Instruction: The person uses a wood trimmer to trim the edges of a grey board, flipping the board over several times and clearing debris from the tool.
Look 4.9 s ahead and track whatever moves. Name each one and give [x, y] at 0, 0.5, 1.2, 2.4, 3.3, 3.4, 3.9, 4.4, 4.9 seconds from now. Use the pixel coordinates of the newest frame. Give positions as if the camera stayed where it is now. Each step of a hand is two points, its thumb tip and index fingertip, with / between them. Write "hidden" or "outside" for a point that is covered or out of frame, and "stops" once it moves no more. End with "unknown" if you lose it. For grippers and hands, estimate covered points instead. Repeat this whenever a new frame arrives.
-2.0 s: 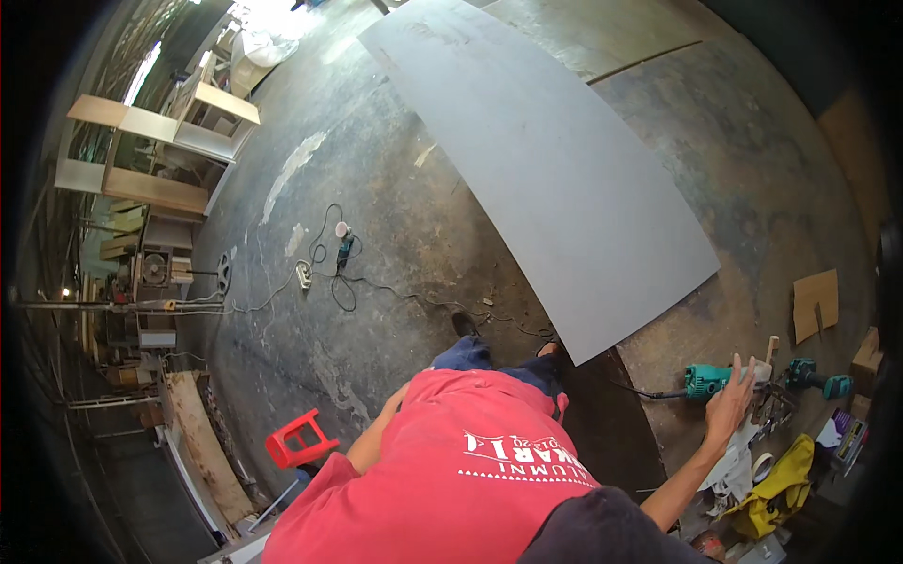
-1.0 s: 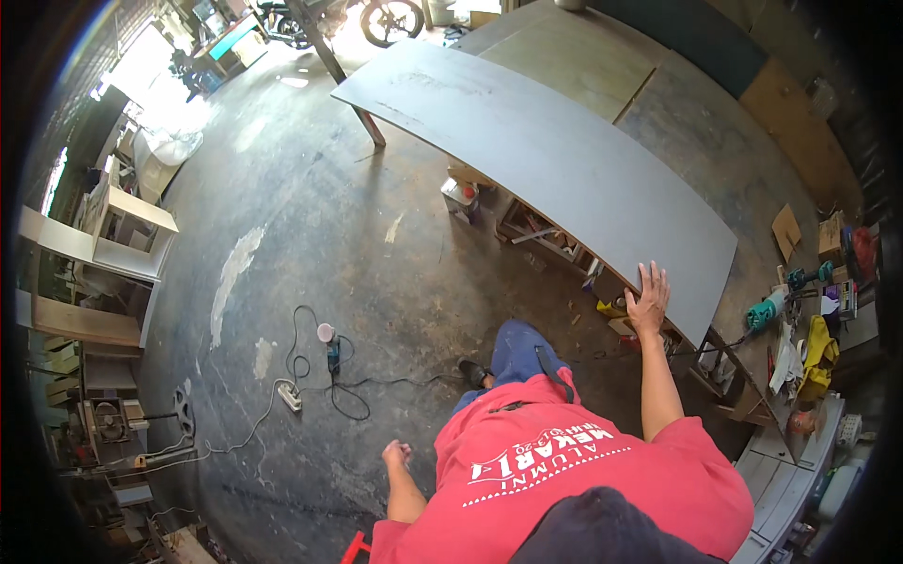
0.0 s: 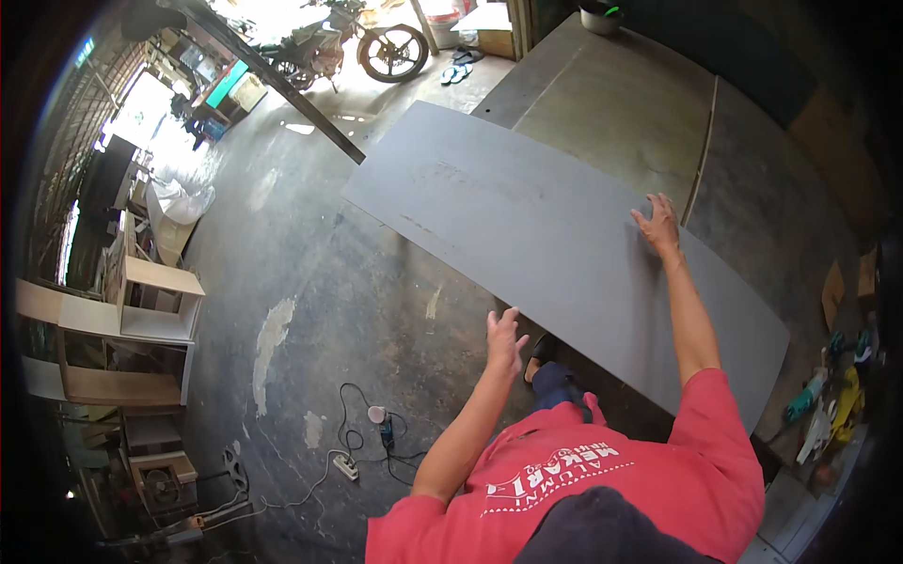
large grey board: [571, 247] [538, 234] [495, 220] [396, 133] [628, 289] [633, 296] [639, 290] [624, 275] [590, 282]
left hand: [514, 310]/[490, 313] [533, 285]/[504, 313] [448, 290]/[459, 284] [268, 268]/[284, 234] [466, 197]/[454, 204] [520, 181]/[503, 185] [610, 170]/[590, 164] [618, 166]/[608, 157] [380, 190]/[373, 182]
right hand: [632, 213]/[648, 197] [634, 199]/[648, 203] [566, 274]/[622, 294] [473, 415]/[529, 424] [609, 395]/[593, 371] [602, 385]/[583, 369] [611, 371]/[581, 356] [613, 357]/[584, 352] [578, 428]/[591, 424]

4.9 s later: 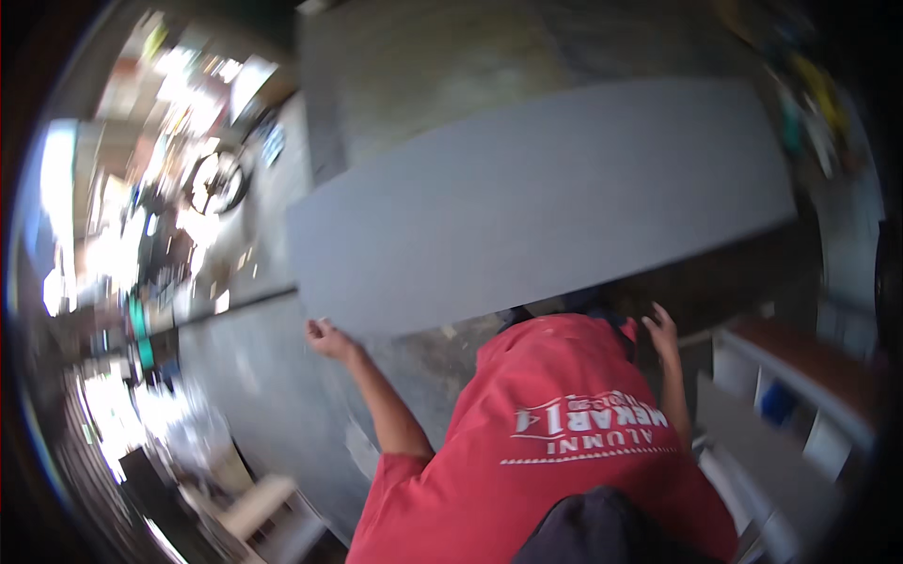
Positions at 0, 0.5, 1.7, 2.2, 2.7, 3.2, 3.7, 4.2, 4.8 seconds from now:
large grey board: [543, 197] [509, 212] [574, 185] [615, 171] [497, 218] stops
teal wood trimmer: [790, 120] [790, 120] [790, 120] [790, 120] [790, 120] [800, 124] [787, 131] [806, 231] [563, 421]
left hand: [321, 314]/[310, 313] [333, 347]/[324, 343] [340, 340]/[337, 343] [419, 322]/[408, 329] [459, 323]/[445, 332] [504, 290]/[490, 299] [590, 288]/[554, 301] [572, 316]/[567, 308] [571, 456]/[566, 410]
right hand: [645, 316]/[652, 302] [679, 255]/[668, 258] [717, 236]/[714, 241] [767, 212]/[768, 214] [780, 196]/[775, 201] [791, 139]/[807, 142] [781, 138]/[784, 137] [800, 240]/[795, 235] [613, 456]/[564, 435]

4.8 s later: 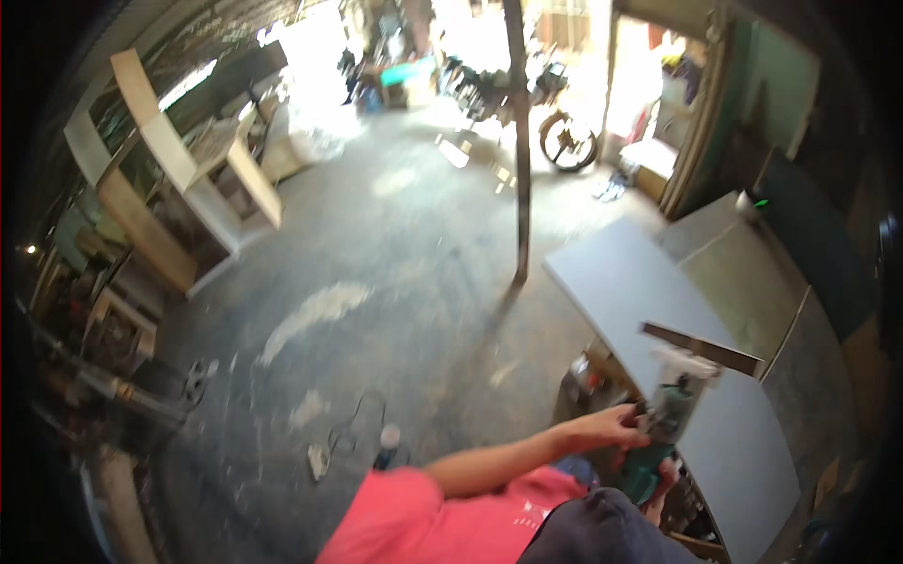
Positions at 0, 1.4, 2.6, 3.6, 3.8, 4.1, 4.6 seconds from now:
large grey board: [691, 374] [691, 374] [691, 374] [691, 374] [691, 374] [674, 389] [675, 397]
teal wood trimmer: [666, 420] [582, 217] [531, 182] [578, 165] [587, 178] [602, 194] [605, 202]
left hand: [646, 441]/[657, 426] [536, 202]/[549, 234] [567, 264]/[563, 285] [590, 195]/[580, 202] [601, 243]/[595, 255] [588, 262]/[584, 275] [582, 271]/[577, 284]
right hand: [668, 464]/[638, 437] [569, 220]/[606, 254] [532, 187]/[522, 201] [592, 159]/[582, 179] [600, 173]/[587, 185] [611, 188]/[600, 200] [613, 196]/[603, 208]

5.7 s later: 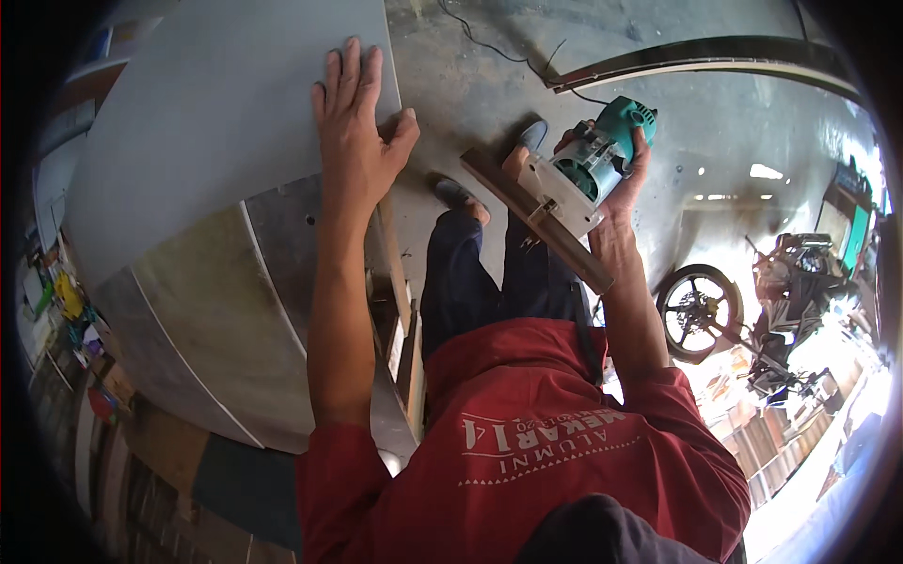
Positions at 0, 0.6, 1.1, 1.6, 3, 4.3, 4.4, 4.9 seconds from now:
teal wood trimmer: [593, 162] [619, 142] [626, 174] [625, 60] outside hidden hidden hidden
left hand: [406, 108]/[383, 46] [413, 103]/[390, 42] [419, 98]/[389, 43] [301, 50]/[274, 28] [211, 37]/[202, 41] [221, 89]/[198, 82] [218, 87]/[196, 80] [217, 98]/[197, 101]
right hand: [643, 131]/[593, 126] [667, 117]/[613, 104] [643, 167]/[602, 128] [588, 62]/[596, 20] outside unknown

